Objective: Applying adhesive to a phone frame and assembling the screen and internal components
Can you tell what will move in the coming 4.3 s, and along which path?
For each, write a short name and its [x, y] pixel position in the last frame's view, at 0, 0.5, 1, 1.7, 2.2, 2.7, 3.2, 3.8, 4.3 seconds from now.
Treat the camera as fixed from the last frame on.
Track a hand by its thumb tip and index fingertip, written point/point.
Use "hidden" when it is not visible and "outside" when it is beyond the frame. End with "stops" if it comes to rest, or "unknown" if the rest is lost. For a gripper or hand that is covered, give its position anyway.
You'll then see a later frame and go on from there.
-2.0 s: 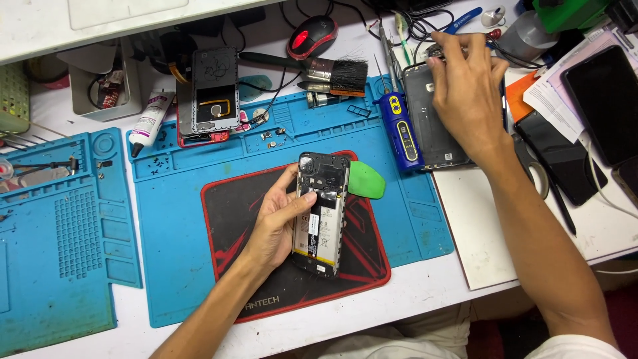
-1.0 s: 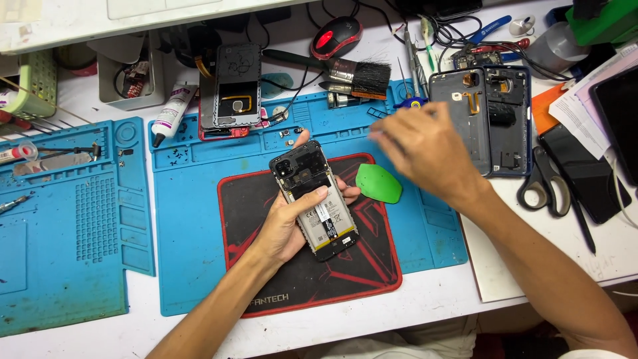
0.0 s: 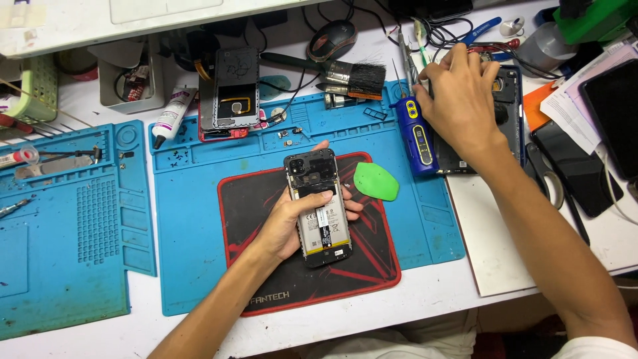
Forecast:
opened smartphone with exposed battery: [318, 207] [316, 209] [317, 208] [317, 207] [317, 208] [327, 227] [315, 209] [302, 197] [307, 198]
metal precision screwdriver: [407, 60] hidden hidden hidden [388, 86] [365, 94] [331, 90] [339, 159] [342, 155]
left hand: [331, 195]/[325, 144] [329, 196]/[323, 143] [329, 195]/[324, 143] [330, 191]/[325, 144] [328, 191]/[341, 172] [344, 215]/[360, 169] [324, 206]/[344, 196] [311, 193]/[290, 131] [317, 192]/[300, 133]
right hand: [416, 88]/[430, 75] [403, 64]/[423, 60] [414, 17]/[413, 27] [397, 61]/[399, 68] [383, 107]/[399, 97] [389, 115]/[396, 119] [371, 102]/[371, 109] [345, 168]/[349, 160] [339, 166]/[357, 168]

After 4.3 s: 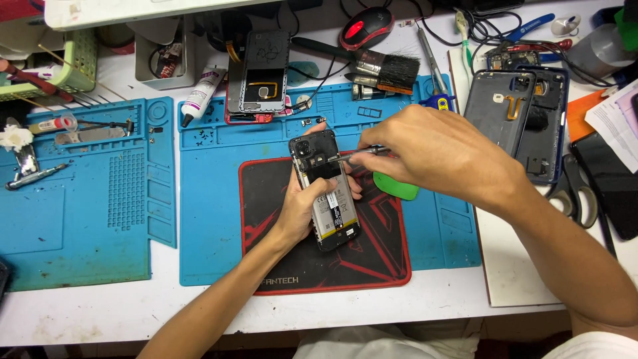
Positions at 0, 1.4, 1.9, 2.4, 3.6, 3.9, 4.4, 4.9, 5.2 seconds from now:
metal precision screwdriver: [365, 152] [347, 161] hidden hidden hidden hidden hidden hidden hidden
left hand: [335, 185]/[324, 124] [337, 184]/[328, 128] [325, 175]/[306, 127] [329, 178]/[309, 126] [332, 182]/[318, 125] stops
right hand: [360, 161]/[379, 164] [350, 166]/[377, 169] [356, 121]/[367, 121] [356, 121]/[355, 127] [353, 127]/[325, 120] [356, 137]/[324, 112] [356, 120]/[351, 119] [357, 122]/[347, 122] [361, 122]/[341, 121]

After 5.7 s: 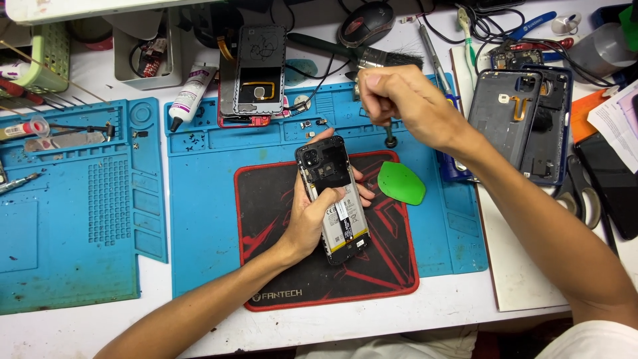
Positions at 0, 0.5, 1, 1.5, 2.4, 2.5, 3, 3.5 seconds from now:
metal precision screwdriver: [387, 125] [379, 127] [374, 129] [383, 162] [378, 164] [379, 165] [381, 166] [376, 165]
left hand: [344, 190]/[331, 131] [343, 193]/[327, 131] [344, 193]/[328, 130] [343, 189]/[359, 176] [339, 188]/[353, 179] [340, 188]/[356, 176] [344, 188]/[360, 174] [346, 180]/[341, 127]
right hand: [368, 78]/[378, 115] [362, 109]/[367, 141] [377, 140]/[382, 131] [388, 173]/[397, 164] [392, 178]/[397, 157] [368, 194]/[386, 136] [389, 185]/[401, 157] [374, 154]/[434, 176]

